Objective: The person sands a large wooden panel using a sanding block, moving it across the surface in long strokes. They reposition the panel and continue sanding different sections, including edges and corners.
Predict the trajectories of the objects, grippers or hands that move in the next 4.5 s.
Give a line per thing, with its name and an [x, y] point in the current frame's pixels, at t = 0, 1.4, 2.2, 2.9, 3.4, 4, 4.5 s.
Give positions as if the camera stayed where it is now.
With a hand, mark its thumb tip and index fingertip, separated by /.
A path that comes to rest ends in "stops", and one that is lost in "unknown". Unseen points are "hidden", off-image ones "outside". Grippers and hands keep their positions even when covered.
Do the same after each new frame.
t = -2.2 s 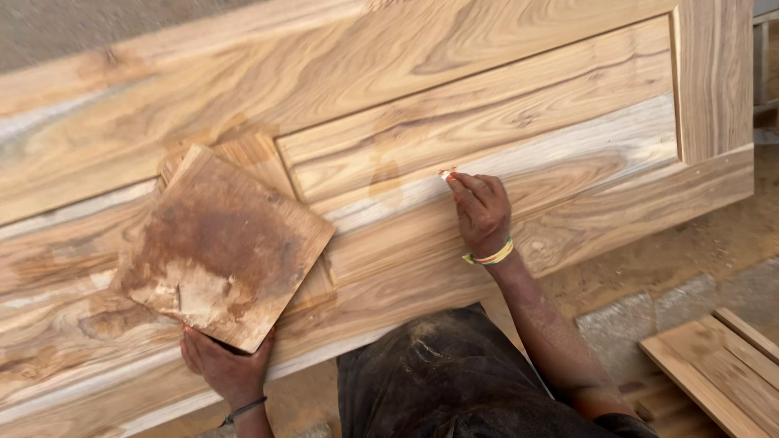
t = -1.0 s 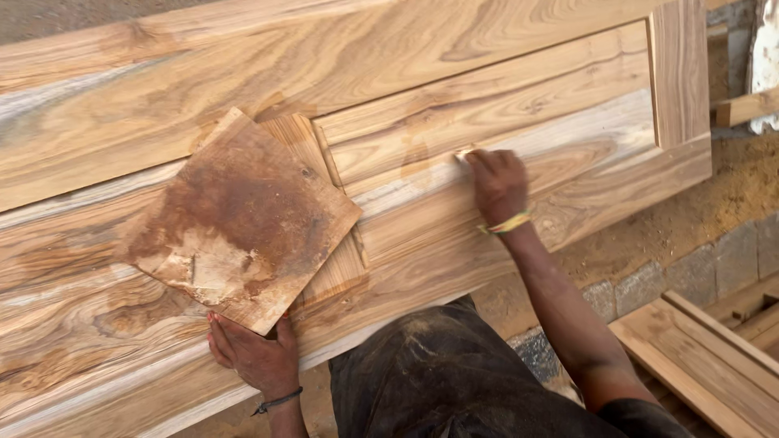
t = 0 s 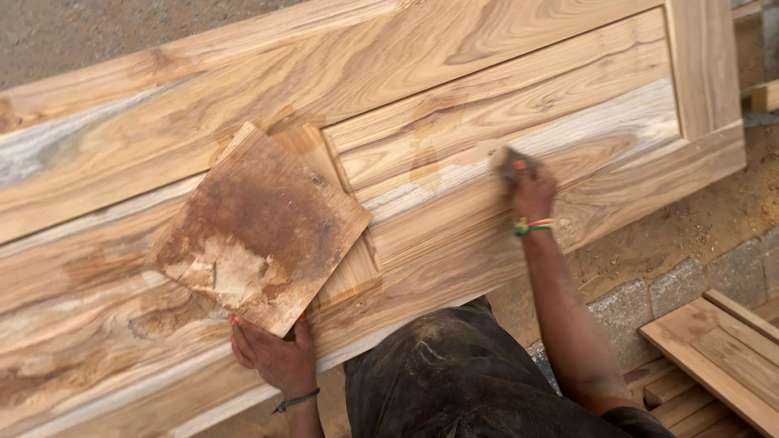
small putty scraper blade: [516, 163] [505, 181] [552, 201] [563, 165] [494, 227] [506, 226] [634, 165]
stained square wooden board with putty: [258, 229] [266, 292] [297, 248] [295, 247] [298, 251] [302, 244] [328, 250]
left hand: [302, 315]/[235, 321] [315, 296]/[254, 300] [342, 331]/[281, 338] [340, 329]/[281, 337] [346, 330]/[286, 342] [353, 326]/[285, 333] [373, 327]/[291, 331]
right hand: [518, 161]/[519, 165] [506, 184]/[505, 182] [556, 206]/[549, 198] [572, 176]/[567, 171] [504, 226]/[498, 222] [510, 231]/[509, 224] [637, 167]/[636, 156]

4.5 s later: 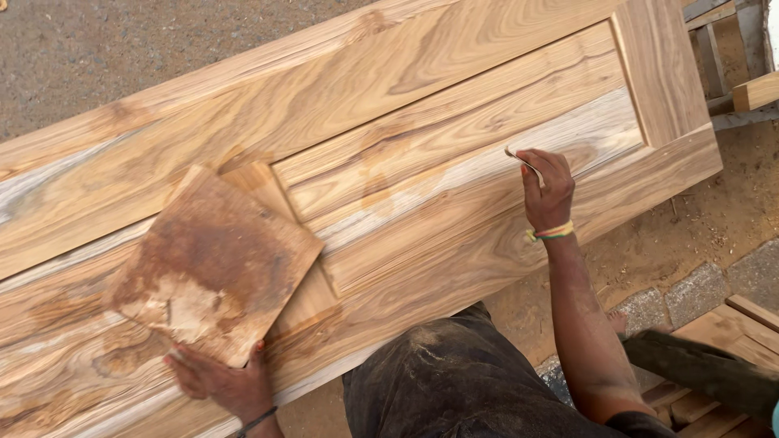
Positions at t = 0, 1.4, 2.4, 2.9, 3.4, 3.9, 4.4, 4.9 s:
small putty scraper blade: [521, 161] [463, 127] [488, 92] [385, 184] [176, 378] [173, 372] [212, 321] [328, 235]
stained square wooden board with putty: [214, 265] [226, 231] [228, 227] [205, 259] [169, 347] [152, 366] [151, 339] [203, 265]
left hand: [257, 342]/[173, 349] [294, 304]/[216, 319] [293, 303]/[221, 313] [300, 309]/[223, 324] [286, 341]/[213, 365] [274, 348]/[206, 368] [276, 329]/[204, 354] [273, 316]/[209, 322]
right hand: [525, 163]/[522, 152] [465, 135]/[463, 128] [494, 94]/[492, 95] [384, 182]/[374, 182] [189, 367]/[166, 383] [184, 362]/[158, 376] [206, 306]/[198, 307] [329, 235]/[327, 228]

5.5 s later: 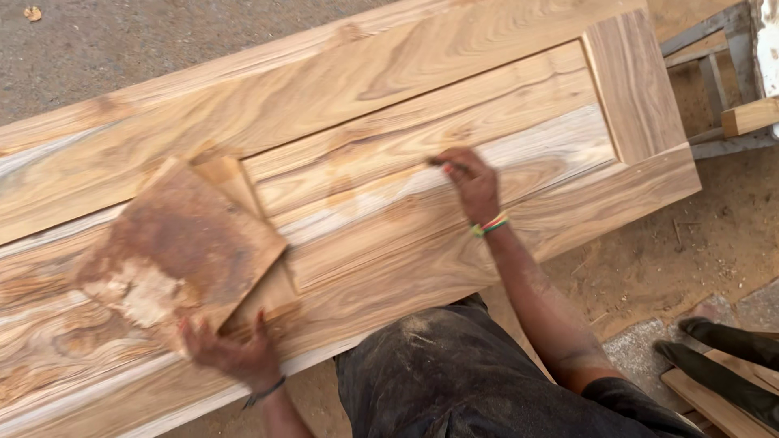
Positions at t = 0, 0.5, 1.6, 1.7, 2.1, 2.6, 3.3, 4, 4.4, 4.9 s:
small putty scraper blade: [443, 163] [568, 82] [514, 103] [511, 113] [541, 104] [510, 84] [521, 127] [558, 80] [511, 113] [539, 64]
stained square wooden board with putty: [180, 253] [231, 227] stops
left hand: [261, 310]/[200, 315] [341, 232]/[300, 225] [343, 217]/[305, 217] [343, 216]/[306, 215] [345, 218]/[309, 215] [330, 230]/[292, 223] [328, 249]/[289, 249] [317, 242]/[280, 248] [318, 243]/[278, 247] [313, 239]/[277, 242]
right hand: [444, 167]/[440, 160] [568, 85]/[568, 76] [515, 104]/[512, 103] [522, 106]/[514, 107] [556, 98]/[535, 92] [524, 80]/[508, 79] [532, 121]/[520, 125] [573, 85]/[564, 82] [522, 109]/[507, 101] [544, 64]/[539, 64]

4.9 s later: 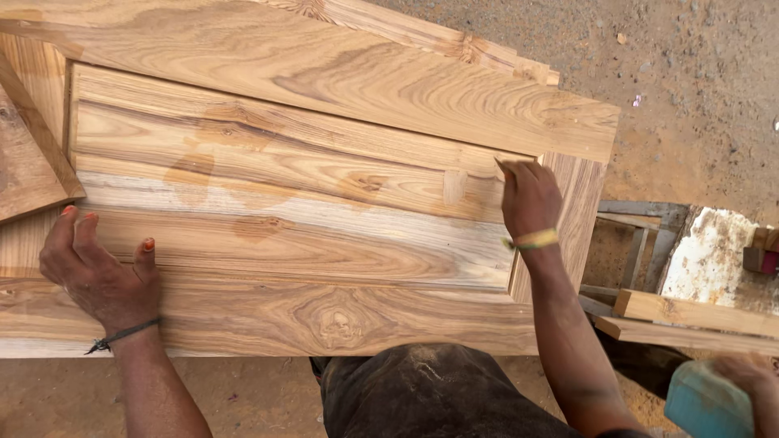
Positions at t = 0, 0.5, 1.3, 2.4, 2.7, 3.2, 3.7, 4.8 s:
small putty scraper blade: [502, 165] [416, 197] [487, 214] [472, 172] [473, 161] [457, 175] [476, 155] [516, 172]
left hand: [151, 244]/[97, 225] [147, 240]/[92, 220] [156, 249]/[105, 231] [158, 253]/[111, 236] [158, 251]/[112, 236] [166, 255]/[119, 240] [159, 253]/[102, 229] [162, 260]/[110, 243]
right hand: [506, 168]/[502, 166] [429, 200]/[423, 195] [492, 214]/[480, 210] [474, 175]/[470, 162] [476, 169]/[471, 154] [464, 178]/[458, 162] [480, 151]/[480, 149] [519, 174]/[516, 162]

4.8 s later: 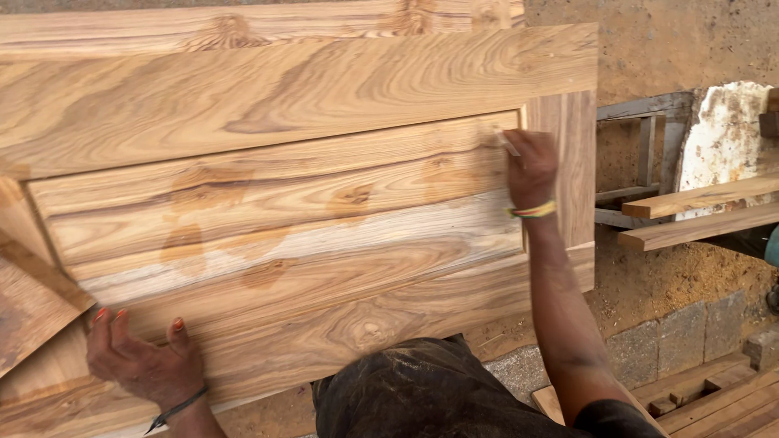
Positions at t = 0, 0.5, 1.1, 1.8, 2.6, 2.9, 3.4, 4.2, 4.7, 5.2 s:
small putty scraper blade: [506, 142] [473, 210] [436, 158] [475, 146] [489, 178] [490, 133] [482, 177] [519, 147] [461, 213] [511, 121]
left hand: [177, 321]/[126, 316] [173, 321]/[126, 319] [159, 321]/[113, 320] [163, 307]/[110, 303] [167, 305]/[114, 301] [169, 307]/[116, 306] [174, 308]/[126, 306] [176, 315]/[128, 311] [162, 324]/[111, 322] [171, 320]/[120, 315]
right hand: [510, 144]/[505, 132] [487, 209]/[476, 202] [446, 160]/[442, 157] [487, 146]/[478, 135] [495, 169]/[483, 168] [486, 125]/[487, 121] [489, 181]/[480, 177] [522, 149]/[519, 152] [467, 216]/[460, 210] [521, 123]/[514, 124]

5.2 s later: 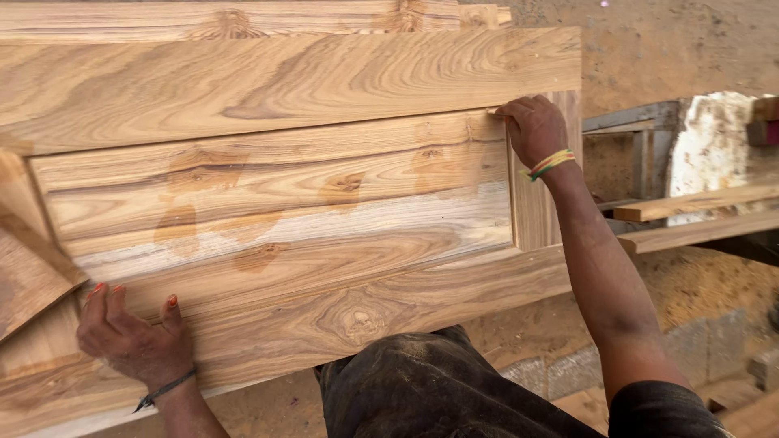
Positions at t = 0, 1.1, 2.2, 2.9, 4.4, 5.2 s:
small putty scraper blade: [497, 112] [489, 200] [492, 202] [501, 194] [520, 174] [516, 172]
left hand: [172, 299]/[124, 294] [179, 298]/[133, 294] [174, 302]/[126, 297] [169, 305]/[121, 304] [164, 307]/[127, 311] [172, 298]/[140, 303]
right hand: [506, 113]/[500, 115] [493, 196]/[488, 186] [498, 213]/[490, 193] [507, 194]/[500, 195] [520, 175]/[516, 170] [517, 175]/[510, 170]

